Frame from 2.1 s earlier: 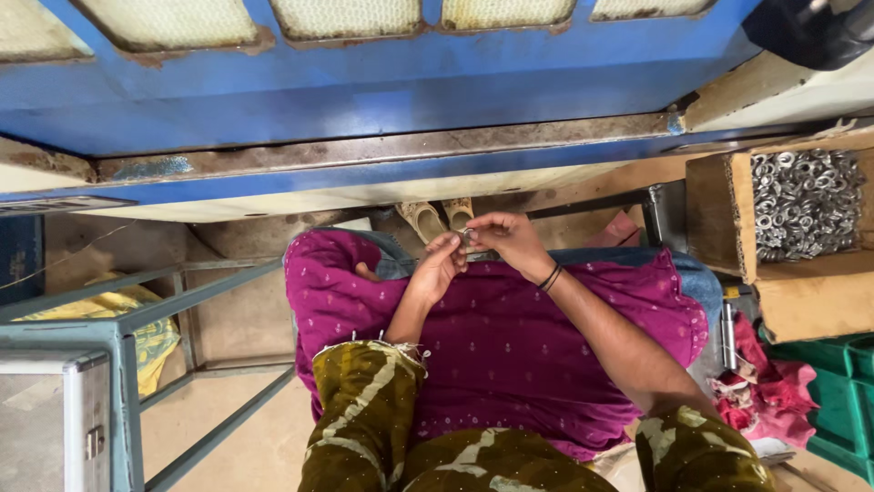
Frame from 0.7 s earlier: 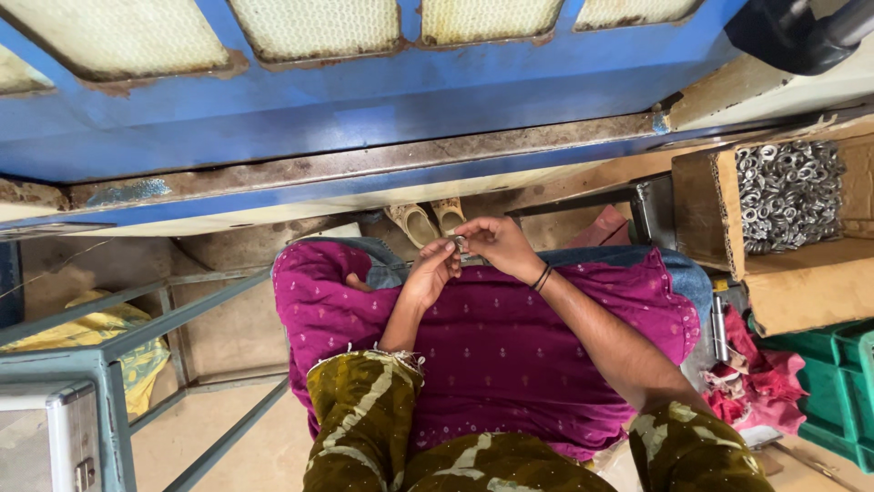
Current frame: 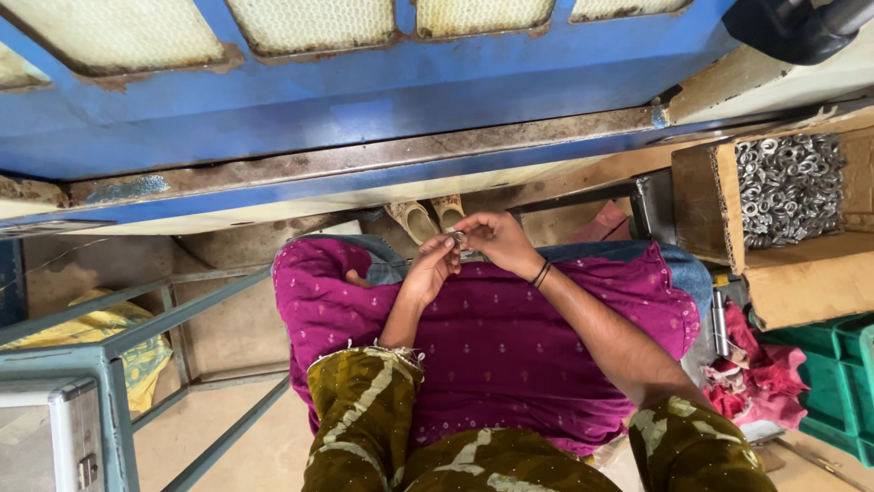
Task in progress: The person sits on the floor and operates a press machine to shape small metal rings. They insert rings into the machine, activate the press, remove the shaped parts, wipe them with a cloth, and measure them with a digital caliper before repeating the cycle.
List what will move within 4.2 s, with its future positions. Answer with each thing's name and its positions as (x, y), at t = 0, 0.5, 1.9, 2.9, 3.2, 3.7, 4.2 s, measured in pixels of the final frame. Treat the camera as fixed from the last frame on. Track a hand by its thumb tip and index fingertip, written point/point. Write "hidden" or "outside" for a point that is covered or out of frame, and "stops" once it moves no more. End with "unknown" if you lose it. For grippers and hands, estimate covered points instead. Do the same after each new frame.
blue sliding machine door with bar handle: (355, 66) (355, 66) outside outside outside outside outside
small metal ring: (457, 239) (460, 241) (622, 152) outside outside outside outside
left hand: (449, 241)/(455, 242) (448, 243)/(451, 244) outside outside outside outside outside
right hand: (465, 238)/(457, 229) (471, 237)/(458, 229) (656, 157)/(638, 148) outside outside outside outside

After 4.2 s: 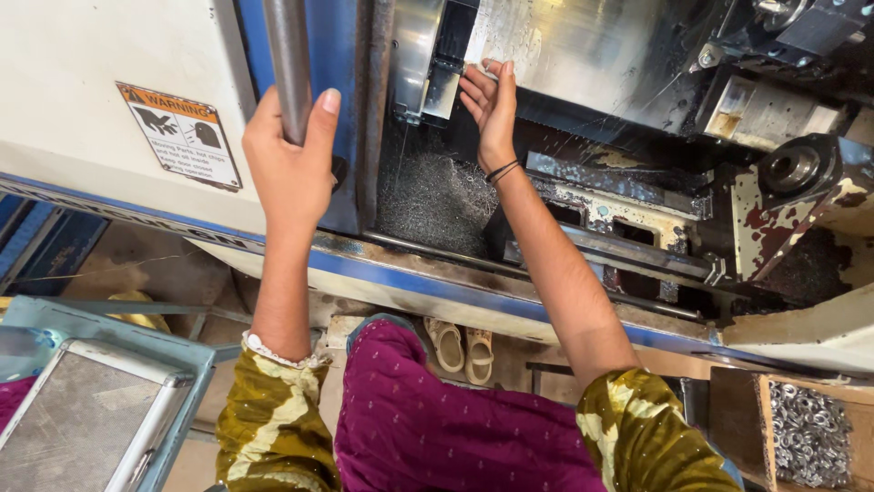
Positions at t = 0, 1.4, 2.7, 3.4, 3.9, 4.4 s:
blue sliding machine door with bar handle: (317, 75) (322, 76) (335, 70) (334, 61) stops
small metal ring: (488, 72) hidden (474, 66) (473, 61) (470, 61) (483, 65)
small machined metal ring: hidden (547, 101) (503, 49) (497, 41) (494, 38) (516, 48)
left hand: (330, 92)/(318, 119) (338, 104)/(327, 130) (352, 98)/(335, 114) (349, 95)/(331, 114) (344, 100)/(327, 119) (343, 101)/(329, 121)
right hand: (512, 71)/(484, 63) (532, 104)/(541, 97) (478, 66)/(501, 50) (478, 63)/(497, 42) (472, 66)/(492, 40) (495, 68)/(513, 49)

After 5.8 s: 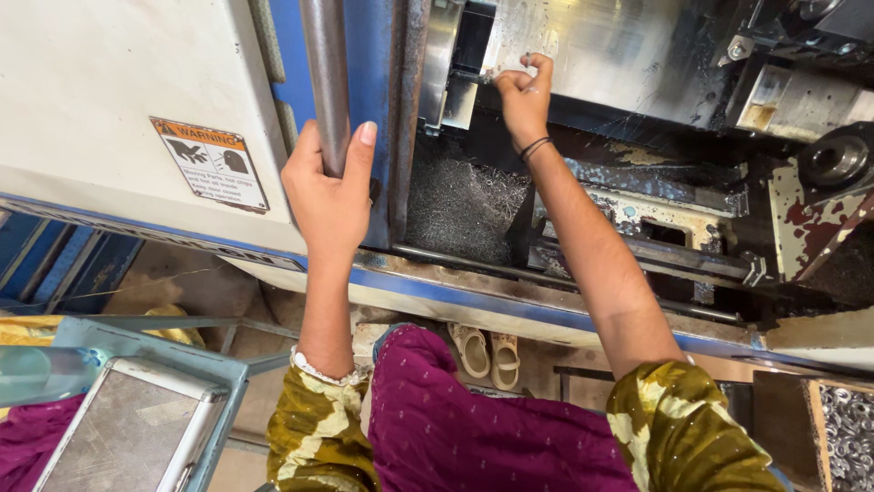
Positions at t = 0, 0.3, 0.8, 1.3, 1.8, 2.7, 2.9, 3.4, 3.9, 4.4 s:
blue sliding machine door with bar handle: (351, 85) (352, 87) (356, 83) (356, 85) (354, 86) (349, 86) (348, 87) outside stops
small machined metal ring: (527, 60) (570, 72) (505, 71) (494, 76) (491, 77) (488, 83) (487, 78) hidden hidden hidden
left hand: (368, 125)/(351, 144) (366, 126)/(351, 145) (370, 125)/(356, 146) (370, 124)/(355, 144) (371, 127)/(355, 147) (363, 129)/(347, 148) (366, 128)/(351, 146) (515, 186)/(526, 159) (524, 172)/(515, 158) (574, 154)/(558, 133)
right hand: (501, 77)/(524, 59) (549, 87)/(572, 74) (496, 94)/(508, 75) (494, 114)/(494, 81) (493, 113)/(498, 80) (487, 121)/(491, 87) (483, 112)/(492, 79) (489, 161)/(485, 154) (471, 168)/(472, 138) (450, 143)/(448, 114)

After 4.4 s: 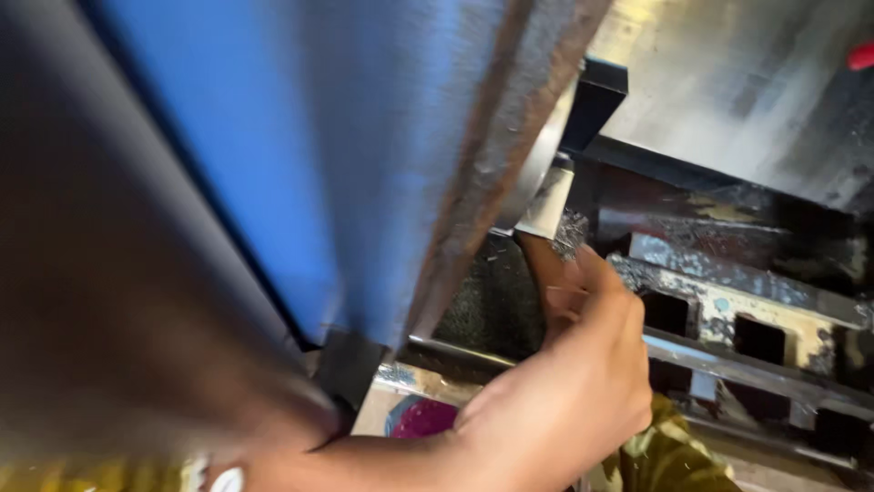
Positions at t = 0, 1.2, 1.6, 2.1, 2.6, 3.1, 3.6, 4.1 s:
blue sliding machine door with bar handle: (300, 150) (300, 150) (300, 150) (300, 150) (300, 150) (300, 150) (286, 196) (296, 184)
small metal ring: hidden hidden hidden hidden hidden hidden (514, 323) (513, 255)
left hand: (589, 331)/(571, 296) (519, 271)/(513, 226) (537, 279)/(509, 233) (549, 299)/(542, 245) (529, 311)/(545, 281) (415, 266)/(411, 229) (270, 223)/(180, 193) (292, 220)/(203, 181)
right hand: (462, 218)/(464, 186) (469, 227)/(469, 192) (474, 225)/(474, 190) (483, 228)/(485, 192) (495, 275)/(494, 240) (521, 312)/(537, 283) (524, 323)/(541, 299) (516, 254)/(536, 242)

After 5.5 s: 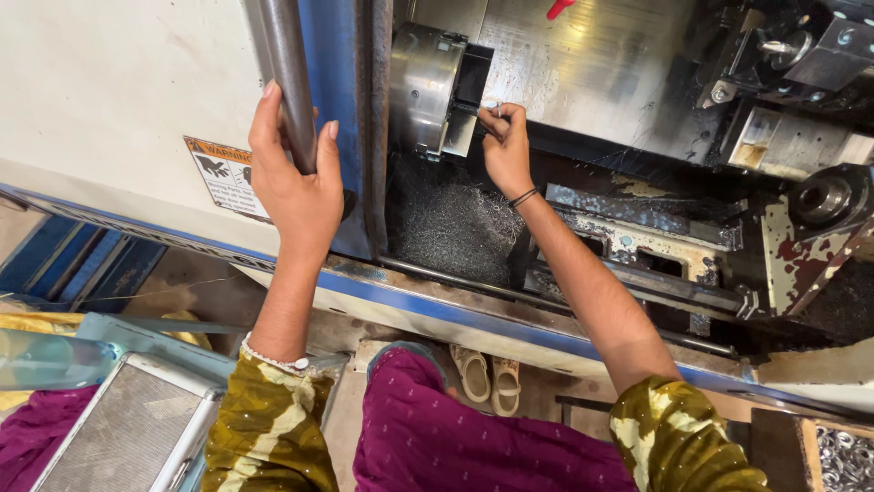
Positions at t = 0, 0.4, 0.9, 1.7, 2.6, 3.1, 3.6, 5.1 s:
blue sliding machine door with bar handle: (330, 96) (351, 89) (362, 94) (581, 124) (665, 218) (515, 289) stops
small machined metal ring: (496, 109) (495, 109) (654, 190) outside outside hidden hidden hidden
pink cloth rag: hidden hidden hidden outside outside outside outside (615, 437)
left hand: (329, 126)/(270, 89) (358, 133)/(305, 97) (483, 170)/(470, 188) outside/(832, 307) outside outside outside (605, 442)/(604, 425)
right hand: (490, 139)/(496, 114) (485, 136)/(491, 107) (605, 244)/(613, 238) outside outside outside outside (570, 410)/(553, 388)

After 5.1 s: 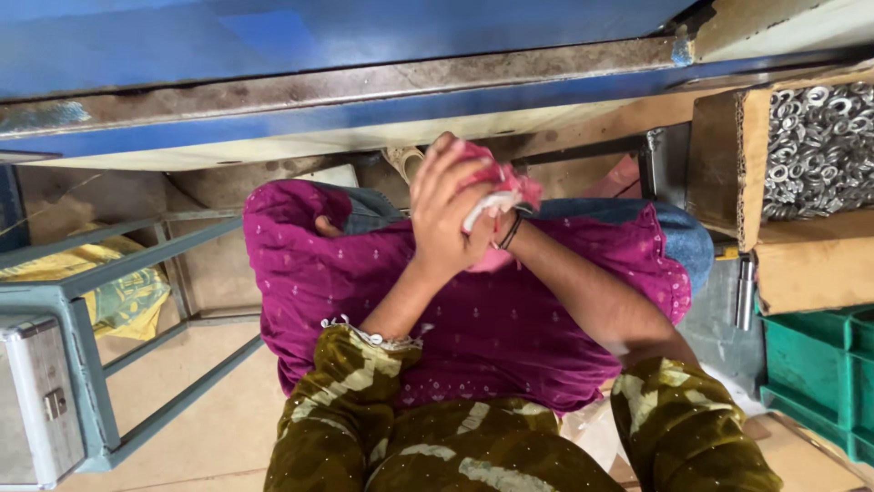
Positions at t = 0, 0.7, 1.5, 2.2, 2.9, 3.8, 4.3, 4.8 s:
pink cloth rag: (494, 198) (468, 222) (439, 225) (417, 200) (404, 206) (438, 194) (390, 170) (393, 169)
left hand: (495, 205)/(494, 186) (459, 196)/(456, 180) (414, 138)/(425, 182) (412, 131)/(432, 125) (354, 131)/(401, 136) (425, 157)/(424, 151) (376, 127)/(433, 99) (415, 134)/(443, 106)
right hand: (472, 180)/(451, 162) (439, 232)/(426, 201) (443, 206)/(425, 195) (431, 192)/(420, 163) (404, 201)/(409, 189) (420, 177)/(429, 156) (463, 165)/(451, 156) (420, 185)/(417, 143)

